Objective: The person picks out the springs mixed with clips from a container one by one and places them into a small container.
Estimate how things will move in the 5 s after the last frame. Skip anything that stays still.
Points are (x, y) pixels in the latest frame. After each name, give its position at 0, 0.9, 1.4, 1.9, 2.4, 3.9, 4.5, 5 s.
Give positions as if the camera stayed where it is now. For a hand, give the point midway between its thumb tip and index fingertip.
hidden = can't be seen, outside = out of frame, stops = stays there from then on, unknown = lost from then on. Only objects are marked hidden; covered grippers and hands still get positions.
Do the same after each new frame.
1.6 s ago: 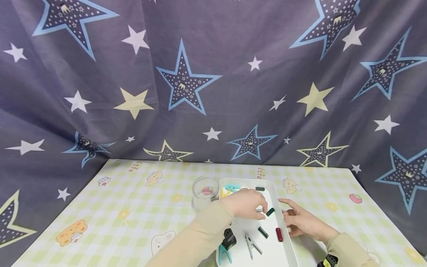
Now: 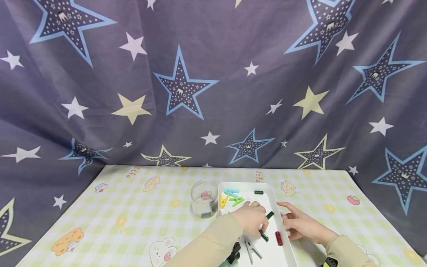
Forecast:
dark green spring: (264, 237) (265, 236) (265, 233) (263, 229) (257, 227) (226, 207) (211, 194) (208, 192)
left hand: (254, 234) (253, 234) (254, 231) (253, 228) (247, 225) (218, 207) (203, 196) (201, 194)

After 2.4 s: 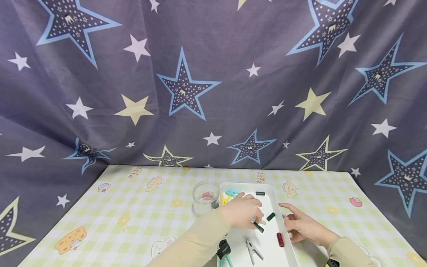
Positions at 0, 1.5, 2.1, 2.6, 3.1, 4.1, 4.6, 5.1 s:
dark green spring: (259, 228) (228, 208) (212, 195) (210, 192) (209, 192) hidden hidden hidden
left hand: (248, 226) (219, 207) (205, 196) (203, 194) (203, 195) (204, 191) (206, 189) (209, 187)

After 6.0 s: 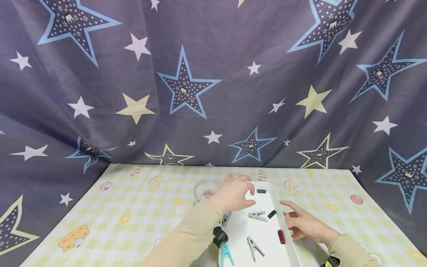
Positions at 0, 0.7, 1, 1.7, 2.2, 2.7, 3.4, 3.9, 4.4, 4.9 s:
red spring: (282, 237) (282, 237) (282, 237) (282, 237) (282, 236) (280, 236) (279, 233) (277, 228) (276, 223) (269, 218)
left hand: (247, 198) (266, 218) (270, 227) (273, 235) (274, 237) (273, 238) (272, 235) (269, 230) (268, 225) (261, 220)

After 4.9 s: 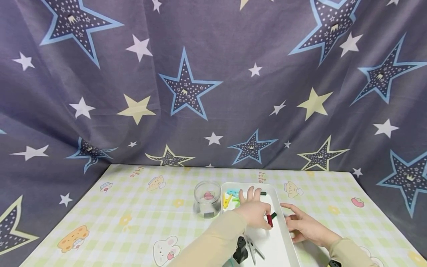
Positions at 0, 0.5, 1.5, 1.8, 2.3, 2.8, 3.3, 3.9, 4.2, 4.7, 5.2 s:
red spring: (270, 220) (263, 217) (248, 205) (241, 201) (224, 192) (204, 186) (205, 187) (206, 188) (208, 197) stops
left hand: (262, 222) (255, 218) (241, 206) (234, 201) (217, 194) (201, 189) (200, 190) (201, 191) (201, 189) (203, 186) (207, 183)

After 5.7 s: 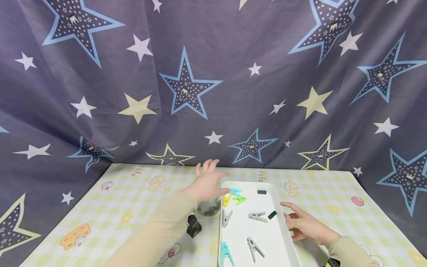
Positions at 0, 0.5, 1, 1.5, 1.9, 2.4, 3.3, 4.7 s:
dark green spring: (272, 215) (272, 215) (272, 215) (272, 215) (272, 215) (274, 213) (274, 214) (273, 204)
left hand: (224, 182) (249, 191) (261, 200) (267, 208) (266, 212) (264, 216) (263, 215) (260, 207)

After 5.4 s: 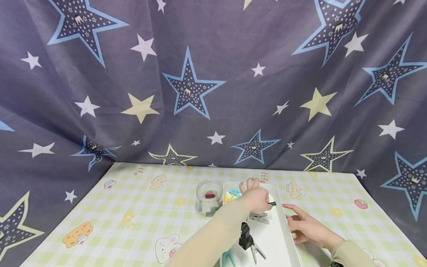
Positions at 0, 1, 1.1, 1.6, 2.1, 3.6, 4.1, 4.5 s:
dark green spring: (272, 204) (262, 204) (259, 202) (240, 188) (216, 175) hidden hidden hidden
left hand: (261, 207) (253, 204) (250, 203) (232, 189) (210, 178) (204, 188) (204, 185) (205, 183)

